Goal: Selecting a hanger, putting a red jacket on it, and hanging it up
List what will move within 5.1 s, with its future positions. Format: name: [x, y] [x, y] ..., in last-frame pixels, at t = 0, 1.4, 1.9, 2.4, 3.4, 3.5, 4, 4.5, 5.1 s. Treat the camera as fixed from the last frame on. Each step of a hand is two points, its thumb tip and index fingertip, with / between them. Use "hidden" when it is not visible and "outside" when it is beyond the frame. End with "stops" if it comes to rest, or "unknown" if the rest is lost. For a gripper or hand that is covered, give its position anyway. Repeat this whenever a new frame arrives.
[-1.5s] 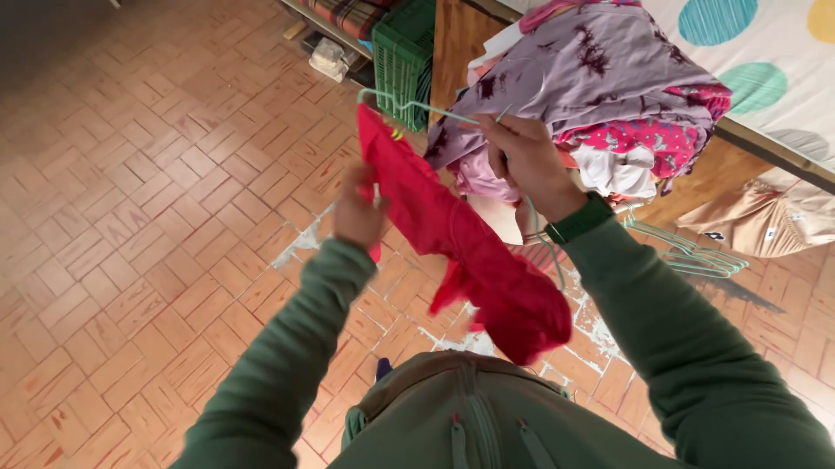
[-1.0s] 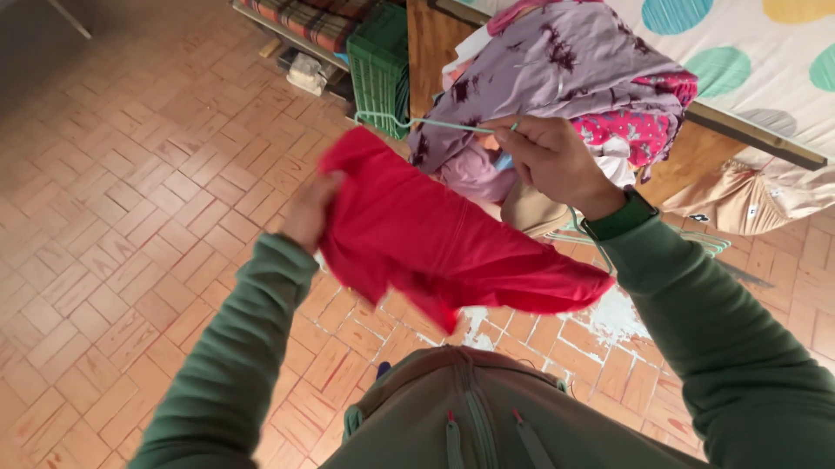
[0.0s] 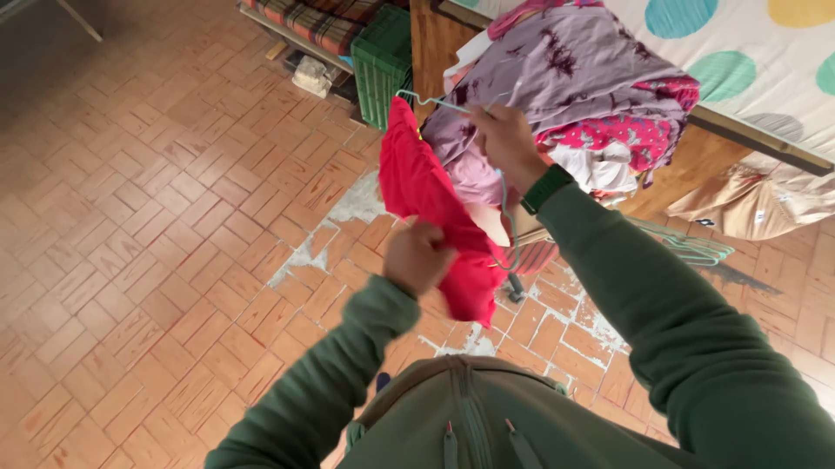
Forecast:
red jacket with reflective stripes: [437, 208] [440, 241] [446, 247] [419, 244] [444, 221] [446, 221] [454, 251] [457, 257] [484, 252]
mint green wire hanger: [475, 113] [468, 126] [467, 124] [440, 111] [443, 120] [447, 118] [453, 132] [487, 142] [541, 146]
left hand: [454, 246]/[446, 241] [465, 335]/[453, 330] [421, 191]/[425, 197] [398, 181]/[403, 186] [526, 265]/[510, 273] [535, 275]/[517, 282] [441, 215]/[444, 200] [371, 206]/[359, 189] [374, 167]/[386, 166]
right hand: [469, 104]/[471, 133] [457, 125]/[460, 147] [460, 119]/[456, 134] [508, 203]/[503, 234] [501, 195]/[501, 225] [504, 197]/[501, 227] [534, 218]/[528, 245] [574, 231]/[555, 257] [627, 240]/[607, 262]

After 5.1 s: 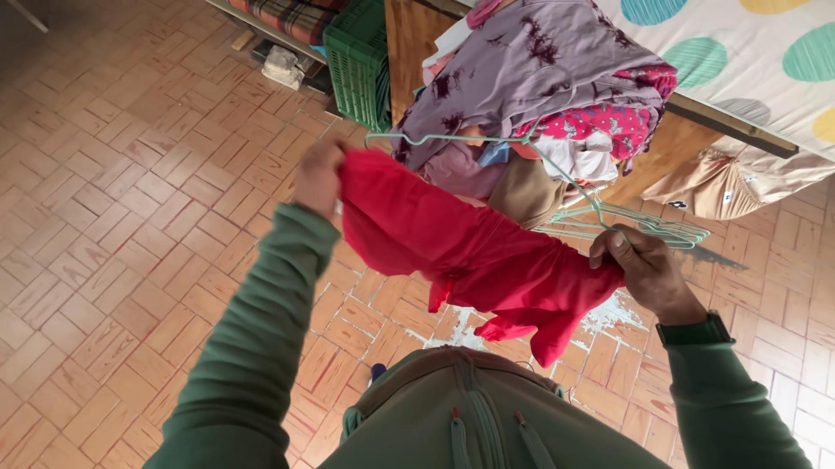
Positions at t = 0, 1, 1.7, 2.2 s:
red jacket with reflective stripes: [472, 250] [453, 264] [440, 256] [515, 240]
mint green wire hanger: [524, 141] [428, 151] [462, 141] [588, 102]
left hand: [353, 168]/[366, 165] [442, 237]/[458, 215] [308, 219]/[315, 212] [396, 182]/[386, 179]
right hand: [613, 232]/[593, 255] [545, 207]/[551, 246] [566, 205]/[568, 236] [707, 205]/[723, 253]

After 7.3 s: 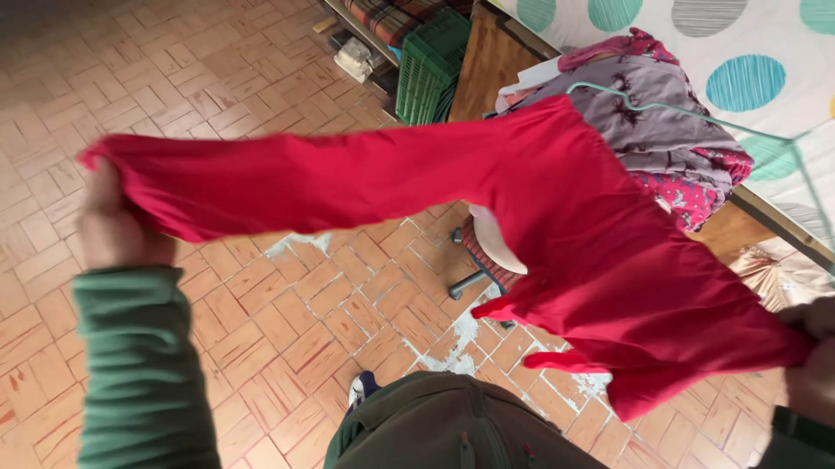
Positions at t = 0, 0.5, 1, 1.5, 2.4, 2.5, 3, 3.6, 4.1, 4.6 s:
red jacket with reflective stripes: [587, 228] [556, 246] [508, 287] [515, 306] [500, 304] [488, 291] [467, 267] [403, 186] [402, 163] [459, 154]
mint green wire hanger: [789, 142] [719, 147] [589, 177] [598, 202] [566, 195] [556, 181] [520, 149] [435, 67] [475, 65] [538, 53]
left hand: [131, 161]/[139, 178] [58, 193]/[62, 173] [496, 157]/[470, 188] [450, 206]/[448, 203] [410, 207]/[424, 201] [449, 224]/[457, 221] [424, 217]/[428, 208] [476, 299]/[479, 270] [392, 305]/[346, 285] [304, 249]/[326, 243]
right hand: [812, 313]/[813, 333] [760, 297]/[762, 326] [667, 292]/[654, 335] [679, 316]/[673, 367] [651, 294]/[650, 341] [644, 288]/[638, 333] [583, 253]/[580, 282] [450, 188]/[443, 209] [460, 148]/[448, 171] [523, 136]/[515, 156]

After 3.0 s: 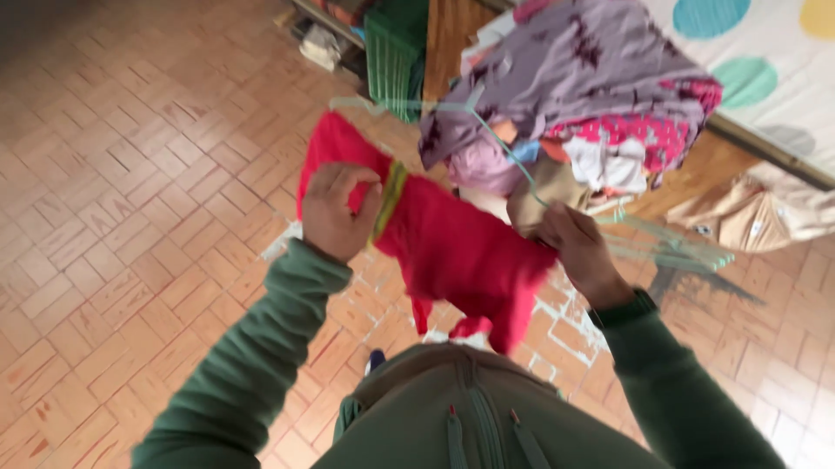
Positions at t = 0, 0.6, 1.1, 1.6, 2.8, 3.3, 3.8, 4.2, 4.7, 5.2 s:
red jacket with reflective stripes: [434, 234] [359, 164] [360, 142] [408, 122] [444, 106] [437, 122] [470, 86] [477, 79] [481, 64] [418, 107]
mint green wire hanger: [470, 108] [360, 35] [395, 24] [465, 3] outside [495, 3] [554, 30] outside outside [504, 1]
left hand: [384, 191]/[385, 182] [454, 266]/[452, 237] [380, 287]/[334, 275] [274, 242]/[296, 233] [419, 290]/[415, 295] [473, 223]/[472, 218] [421, 281]/[422, 278] [374, 361]/[390, 355] [146, 281]/[140, 280] outside
right hand: [548, 203]/[548, 233] [401, 157]/[399, 180] [398, 113]/[392, 139] [467, 93]/[463, 115] [508, 49]/[505, 72] [501, 51]/[487, 85] outside outside/[569, 8] outside/[576, 24] [509, 52]/[504, 78]

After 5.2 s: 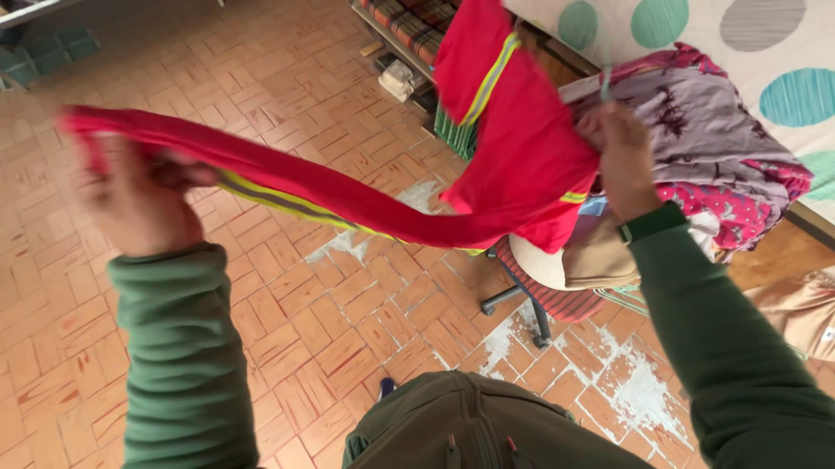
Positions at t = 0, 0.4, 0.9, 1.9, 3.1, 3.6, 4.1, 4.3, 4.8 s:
red jacket with reflective stripes: [519, 143] [468, 199] [469, 241] [470, 238] [463, 257] [452, 249] [444, 236] [421, 225] [325, 165]
mint green wire hanger: [607, 65] [497, 69] [485, 118] [497, 140] [475, 133] [468, 114] [444, 109] [419, 89] [334, 43]
left hand: [121, 124]/[145, 130] [301, 97]/[276, 91] [514, 159]/[513, 150] [508, 267]/[502, 254] [495, 227]/[493, 220] [487, 216]/[491, 205] [476, 203]/[478, 191] [453, 189]/[456, 180] [427, 194]/[409, 188]
right hand: [603, 110]/[593, 131] [539, 165]/[529, 187] [555, 214]/[543, 255] [558, 230]/[547, 258] [588, 245]/[570, 211] [582, 246]/[601, 241] [560, 190]/[586, 223] [531, 175]/[549, 207] [435, 125]/[441, 163]

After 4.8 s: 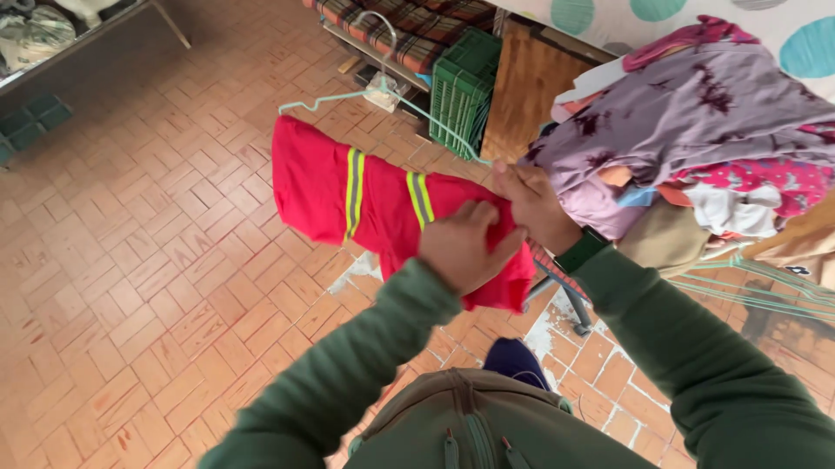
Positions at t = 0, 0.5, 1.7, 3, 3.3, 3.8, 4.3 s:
red jacket with reflective stripes: [394, 219] [391, 163] outside outside outside outside outside
mint green wire hanger: [382, 90] [349, 39] outside outside outside outside outside
left hand: [516, 233]/[492, 229] [405, 135]/[416, 104] outside outside outside outside outside
right hand: [502, 155]/[514, 193] [456, 82]/[461, 118] outside outside outside outside outside

